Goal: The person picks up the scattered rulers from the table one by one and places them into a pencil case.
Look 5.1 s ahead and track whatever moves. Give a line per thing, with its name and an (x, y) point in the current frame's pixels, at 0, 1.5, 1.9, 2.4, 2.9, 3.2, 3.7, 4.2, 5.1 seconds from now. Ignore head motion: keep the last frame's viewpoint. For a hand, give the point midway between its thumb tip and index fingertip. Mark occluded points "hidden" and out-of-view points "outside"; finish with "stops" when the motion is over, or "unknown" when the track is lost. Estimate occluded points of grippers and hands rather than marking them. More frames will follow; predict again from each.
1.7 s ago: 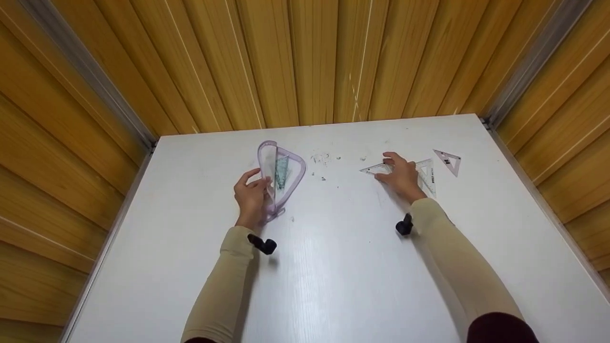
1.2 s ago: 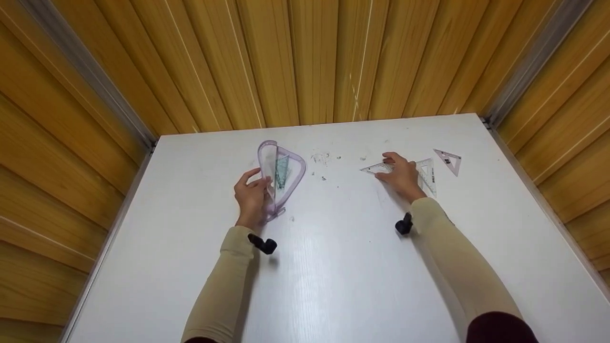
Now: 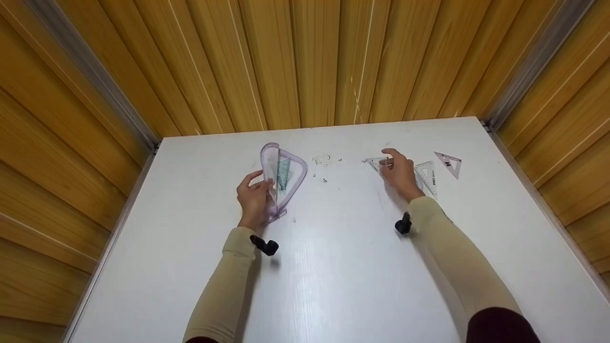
clear triangle ruler: (377, 165) (375, 158) (370, 153) (365, 152) (350, 151) (340, 154) (325, 154) (313, 155) (292, 170)
right hand: (386, 163) (384, 156) (380, 152) (375, 151) (361, 150) (350, 151) (335, 152) (322, 154) (301, 167)

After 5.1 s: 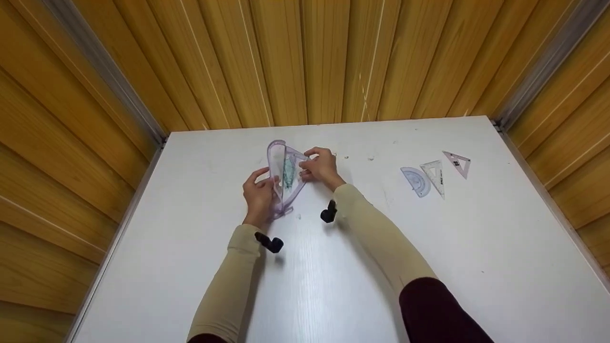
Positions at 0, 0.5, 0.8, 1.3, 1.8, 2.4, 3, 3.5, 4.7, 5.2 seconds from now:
right hand: (307, 164) (300, 167) (299, 169) (300, 171) (300, 172) (301, 172) (302, 167) (303, 163) (326, 157) (344, 154)

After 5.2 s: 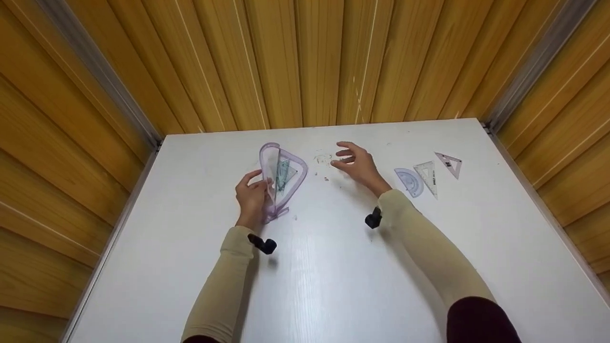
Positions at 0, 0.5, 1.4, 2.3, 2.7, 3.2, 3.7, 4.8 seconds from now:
right hand: (339, 156) (363, 155) (404, 160) (416, 171) (415, 174) (413, 177) (413, 175) (425, 178)

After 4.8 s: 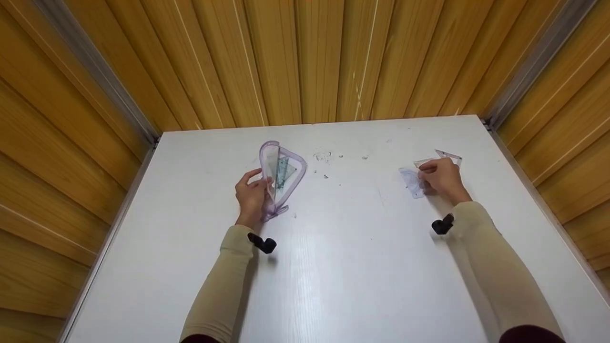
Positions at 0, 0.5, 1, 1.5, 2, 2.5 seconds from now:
blue protractor: (412, 181) (410, 179) (405, 173) (395, 165) (382, 160) (370, 159)
right hand: (425, 176) (425, 173) (421, 164) (410, 155) (397, 150) (384, 148)

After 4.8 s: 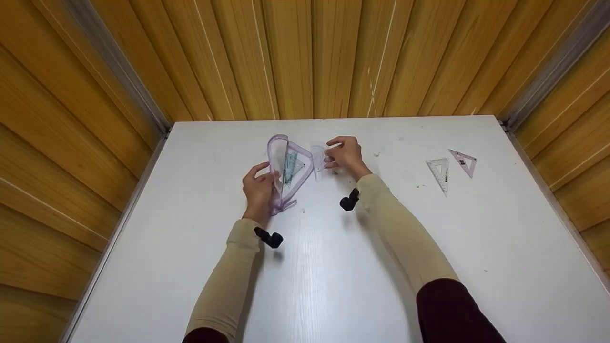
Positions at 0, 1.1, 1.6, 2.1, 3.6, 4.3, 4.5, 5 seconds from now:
blue protractor: (319, 160) (297, 165) (291, 167) stops
right hand: (331, 152) (309, 158) (303, 162) (301, 165) (302, 163) (304, 158) (308, 153) (327, 140)

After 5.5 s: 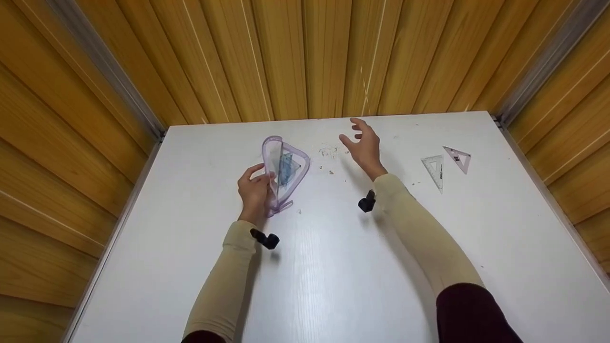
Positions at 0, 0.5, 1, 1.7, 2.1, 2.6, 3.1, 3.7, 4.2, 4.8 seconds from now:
right hand: (351, 130) (379, 128) (411, 130) (438, 142) (442, 149) (443, 162) (444, 166) stops

